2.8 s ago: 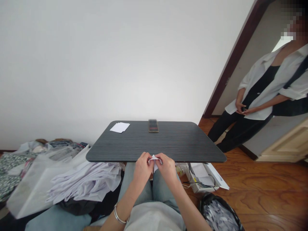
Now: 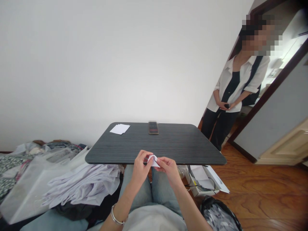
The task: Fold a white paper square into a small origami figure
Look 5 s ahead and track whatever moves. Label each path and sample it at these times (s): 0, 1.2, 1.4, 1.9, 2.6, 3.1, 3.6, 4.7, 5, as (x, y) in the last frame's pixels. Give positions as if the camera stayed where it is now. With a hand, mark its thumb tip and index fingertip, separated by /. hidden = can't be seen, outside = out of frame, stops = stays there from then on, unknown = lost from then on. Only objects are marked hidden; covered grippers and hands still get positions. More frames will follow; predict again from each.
folded white origami paper: (154, 161) (162, 158) (161, 158) (160, 156) (159, 156) (160, 157) (160, 156) (167, 160) (164, 163)
left hand: (152, 157)/(155, 156) (161, 156)/(162, 153) (160, 156)/(161, 153) (160, 156)/(161, 151) (160, 155)/(159, 150) (156, 156)/(159, 150) (157, 158)/(160, 151) (161, 159)/(166, 158) (157, 161)/(164, 161)
right hand: (157, 160)/(155, 160) (165, 160)/(163, 160) (165, 160)/(163, 160) (164, 161)/(162, 160) (163, 161)/(162, 159) (163, 162)/(162, 161) (164, 161)/(163, 161) (169, 159)/(166, 153) (165, 160)/(161, 156)

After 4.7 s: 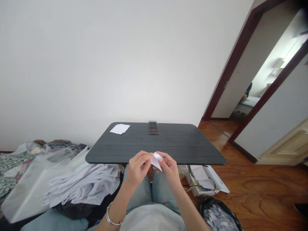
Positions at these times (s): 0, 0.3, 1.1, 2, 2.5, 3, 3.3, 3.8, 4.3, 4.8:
left hand: (149, 159)/(155, 158) (146, 161)/(152, 161) (148, 158)/(150, 159) (148, 160)/(150, 161) (148, 160)/(151, 158) (149, 163)/(150, 161) (149, 162)/(150, 162) (150, 163)/(151, 163) (151, 164)/(153, 163) (149, 165)/(153, 165)
right hand: (159, 159)/(157, 153) (154, 160)/(151, 156) (155, 160)/(153, 155) (157, 161)/(156, 154) (159, 160)/(158, 154) (158, 160)/(157, 155) (159, 161)/(157, 156) (160, 162)/(158, 156) (161, 162)/(160, 157) (162, 163)/(160, 157)

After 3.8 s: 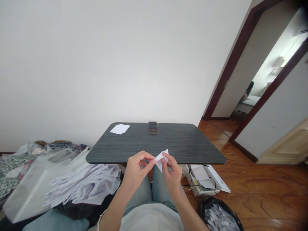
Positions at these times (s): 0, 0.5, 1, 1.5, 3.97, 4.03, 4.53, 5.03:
folded white origami paper: (161, 159) (162, 160) (163, 160) (161, 161) (155, 159) (153, 158) (157, 160) (159, 160)
left hand: (154, 161)/(156, 161) (155, 163)/(157, 162) (154, 163)/(157, 164) (152, 164)/(156, 165) (150, 158)/(152, 152) (149, 158)/(152, 152) (154, 159)/(156, 156) (155, 163)/(159, 155)
right hand: (164, 160)/(162, 155) (165, 161)/(163, 156) (166, 161)/(164, 156) (164, 162)/(162, 156) (160, 159)/(160, 158) (158, 160)/(158, 159) (161, 160)/(157, 158) (163, 160)/(161, 161)

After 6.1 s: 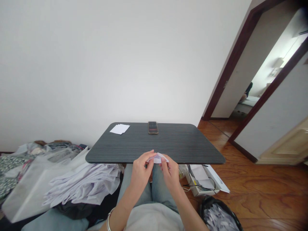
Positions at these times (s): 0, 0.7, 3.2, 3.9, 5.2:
left hand: (152, 159)/(157, 155) (152, 160)/(156, 157) (154, 158)/(154, 157) (154, 157)/(152, 159) (153, 157)/(152, 162)

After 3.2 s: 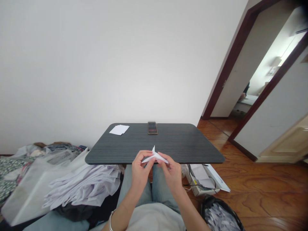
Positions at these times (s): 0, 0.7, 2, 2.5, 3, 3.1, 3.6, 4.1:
right hand: (159, 161)/(157, 154) (158, 162)/(155, 154) (161, 162)/(155, 157) (163, 160)/(158, 157) (162, 161)/(157, 159) (161, 161)/(158, 158) (161, 160)/(159, 158) (162, 161)/(160, 161)

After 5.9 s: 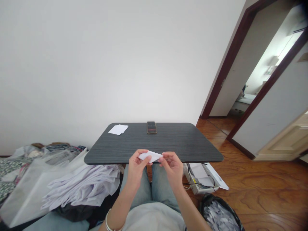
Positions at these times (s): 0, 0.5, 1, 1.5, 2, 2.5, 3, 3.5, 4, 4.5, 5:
right hand: (161, 158)/(162, 156) (160, 157)/(160, 157) (159, 157)/(159, 159) (159, 158)/(160, 159) (159, 159)/(160, 158) (159, 159)/(159, 159) (160, 156)/(159, 159) (158, 158)/(157, 161) (157, 159)/(157, 164) (155, 161)/(155, 165) (155, 161)/(157, 168)

